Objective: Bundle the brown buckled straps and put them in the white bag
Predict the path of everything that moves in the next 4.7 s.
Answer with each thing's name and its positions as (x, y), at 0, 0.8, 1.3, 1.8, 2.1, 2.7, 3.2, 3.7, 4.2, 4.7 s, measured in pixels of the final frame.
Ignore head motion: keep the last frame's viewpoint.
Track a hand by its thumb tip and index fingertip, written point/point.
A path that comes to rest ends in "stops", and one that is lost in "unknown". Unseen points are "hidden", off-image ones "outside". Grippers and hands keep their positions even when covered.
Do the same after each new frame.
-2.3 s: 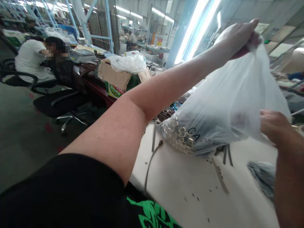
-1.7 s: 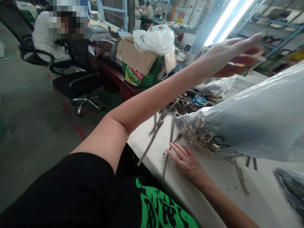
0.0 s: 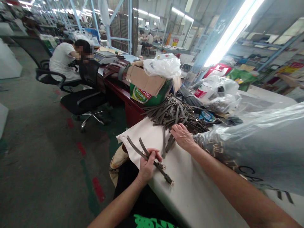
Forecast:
bundle of brown buckled straps: (150, 161) (145, 159) (141, 160) (152, 142) (156, 149) (152, 147) (148, 144) (151, 141) (169, 131) (157, 143)
left hand: (154, 152)/(157, 153) (148, 151)/(151, 153) (140, 150)/(144, 151) (160, 143)/(159, 139) (165, 148)/(161, 142) (156, 140)/(156, 141) (152, 138)/(152, 139) (156, 136)/(156, 136) (180, 133)/(179, 128) (169, 140)/(166, 137)
right hand: (174, 133)/(172, 133) (164, 145)/(162, 145) (166, 137)/(164, 137) (148, 134)/(147, 137) (148, 137)/(150, 141) (176, 123)/(172, 123) (188, 112)/(184, 111) (216, 110)/(205, 114) (200, 120)/(192, 120) (160, 147)/(157, 136)

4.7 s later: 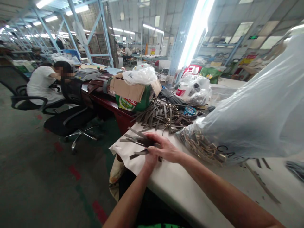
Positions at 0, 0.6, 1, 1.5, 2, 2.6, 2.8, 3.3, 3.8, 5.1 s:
bundle of brown buckled straps: (147, 144) (133, 148) (134, 147) (138, 149) (134, 147) (134, 147) (134, 146) (139, 147) (136, 146) (137, 146)
left hand: (158, 139)/(155, 137) (136, 139)/(136, 139) (139, 140)/(139, 138) (149, 146)/(147, 147) (140, 140)/(140, 142) (140, 140)/(140, 141) (141, 141)/(142, 141) (149, 144)/(146, 142) (141, 140)/(141, 139) (141, 139)/(141, 139)
right hand: (148, 146)/(145, 137) (170, 119)/(172, 121) (163, 126)/(163, 124) (154, 135)/(154, 137) (178, 131)/(176, 129) unknown

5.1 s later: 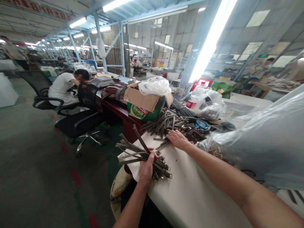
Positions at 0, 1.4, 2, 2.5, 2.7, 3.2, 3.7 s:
bundle of brown buckled straps: (147, 158) (160, 158) (188, 146) (187, 161) (188, 161) (207, 166) (220, 189)
left hand: (153, 151)/(152, 150) (169, 153)/(167, 153) (206, 149)/(203, 149) (191, 168)/(186, 156) (189, 163)/(185, 152) (201, 179)/(193, 158) outside
right hand: (170, 138)/(169, 139) (206, 132)/(199, 134) (223, 127)/(215, 129) (203, 153)/(186, 150) (199, 172)/(184, 150) (201, 155)/(200, 155) (214, 181)/(215, 186)

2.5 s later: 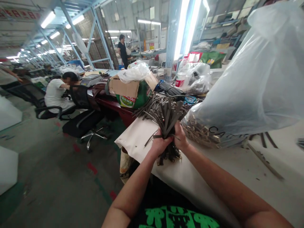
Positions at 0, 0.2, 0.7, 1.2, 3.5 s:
white plastic bag: (249, 85) (249, 85) (249, 85) (249, 85) (261, 114)
bundle of brown buckled straps: (167, 132) (167, 131) (182, 132) (193, 147) (240, 97)
left hand: (172, 137)/(168, 129) (170, 133)/(167, 126) (179, 143)/(172, 128) (254, 84)/(258, 54) outside
right hand: (175, 121)/(166, 123) (172, 136)/(164, 123) (175, 124)/(176, 124) (187, 142)/(189, 145) (228, 91)/(225, 93)

